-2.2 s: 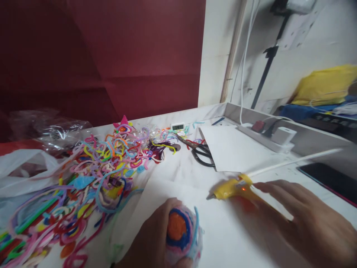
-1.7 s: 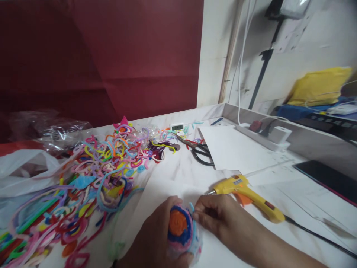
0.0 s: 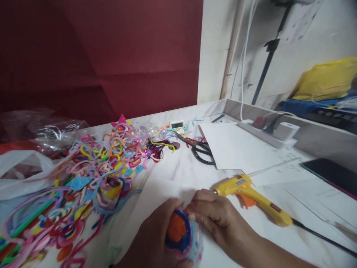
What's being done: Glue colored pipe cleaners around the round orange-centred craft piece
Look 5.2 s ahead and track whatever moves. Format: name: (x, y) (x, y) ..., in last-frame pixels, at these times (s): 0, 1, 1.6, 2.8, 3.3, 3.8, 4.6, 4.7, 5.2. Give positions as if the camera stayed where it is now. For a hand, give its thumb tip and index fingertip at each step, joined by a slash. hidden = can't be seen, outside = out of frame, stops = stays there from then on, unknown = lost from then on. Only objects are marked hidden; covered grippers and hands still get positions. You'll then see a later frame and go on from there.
round orange-centred pipe cleaner craft piece: (180, 233) (181, 238) (181, 233) (179, 240) (180, 240) (181, 239) (183, 247) (183, 245) (180, 250)
left hand: (176, 252)/(176, 205) (183, 258)/(184, 204) (186, 266)/(176, 196) outside/(183, 216) (182, 262)/(178, 222) outside/(185, 230) outside/(186, 228) outside/(188, 230) outside/(189, 231)
right hand: (189, 213)/(190, 229) (192, 219)/(187, 235) (192, 217)/(178, 235) (189, 223)/(186, 238) (188, 227)/(190, 237) (190, 225)/(181, 225) (189, 227)/(176, 227) stops

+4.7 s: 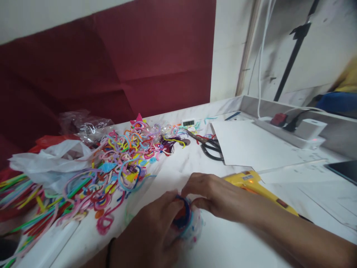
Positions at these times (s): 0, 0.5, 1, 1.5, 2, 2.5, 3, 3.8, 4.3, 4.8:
round orange-centred pipe cleaner craft piece: (185, 217) (182, 219) (181, 216) (179, 218) (178, 219) (178, 224) (178, 222) (177, 217) stops
left hand: (177, 238)/(189, 207) (184, 237)/(189, 205) (183, 229)/(184, 197) (176, 235)/(181, 201) (167, 220)/(178, 209) (169, 223)/(177, 213) (180, 246)/(176, 216) (178, 227)/(185, 207) stops
right hand: (191, 204)/(181, 201) (193, 205)/(181, 202) (191, 204)/(180, 200) (190, 207)/(179, 203) (190, 209)/(180, 205) (194, 215)/(183, 215) (193, 213)/(183, 212) (192, 215)/(184, 208) (191, 215)/(186, 210) (192, 215)/(184, 208)

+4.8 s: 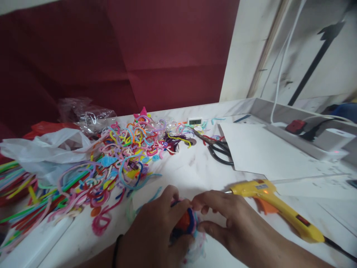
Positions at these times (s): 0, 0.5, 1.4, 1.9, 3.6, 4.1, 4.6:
yellow hot glue gun: (269, 195) (269, 195) (269, 195) (269, 195) hidden (246, 184) (238, 180)
round orange-centred pipe cleaner craft piece: (186, 224) (186, 225) (186, 225) (186, 226) (187, 221) (183, 218) (183, 217)
left hand: (182, 237)/(193, 216) (180, 236)/(194, 208) (183, 236)/(195, 209) (184, 239)/(193, 210) (191, 244)/(196, 196) (179, 237)/(186, 193) (181, 240)/(186, 194)
right hand: (201, 224)/(192, 215) (199, 210)/(191, 210) (200, 208)/(188, 198) (201, 206)/(190, 197) unknown

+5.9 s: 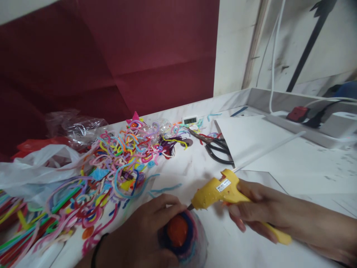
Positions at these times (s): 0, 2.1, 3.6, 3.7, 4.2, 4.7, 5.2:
yellow hot glue gun: (230, 193) (274, 190) stops
left hand: (177, 265)/(186, 210) (177, 263)/(189, 221) (172, 258)/(178, 202) stops
right hand: (221, 207)/(230, 219) (215, 235)/(206, 238) unknown

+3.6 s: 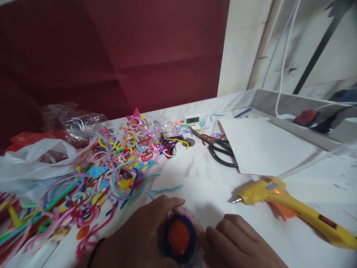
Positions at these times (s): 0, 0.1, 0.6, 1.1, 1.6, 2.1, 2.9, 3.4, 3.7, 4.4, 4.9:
left hand: (171, 265)/(179, 205) (172, 263)/(179, 204) (171, 263)/(180, 204) (173, 262)/(180, 206) (173, 264)/(180, 205) (172, 263)/(181, 206) (173, 263)/(180, 207) (172, 263)/(181, 210) (177, 267)/(182, 210) (170, 265)/(178, 206) (166, 253)/(179, 204)

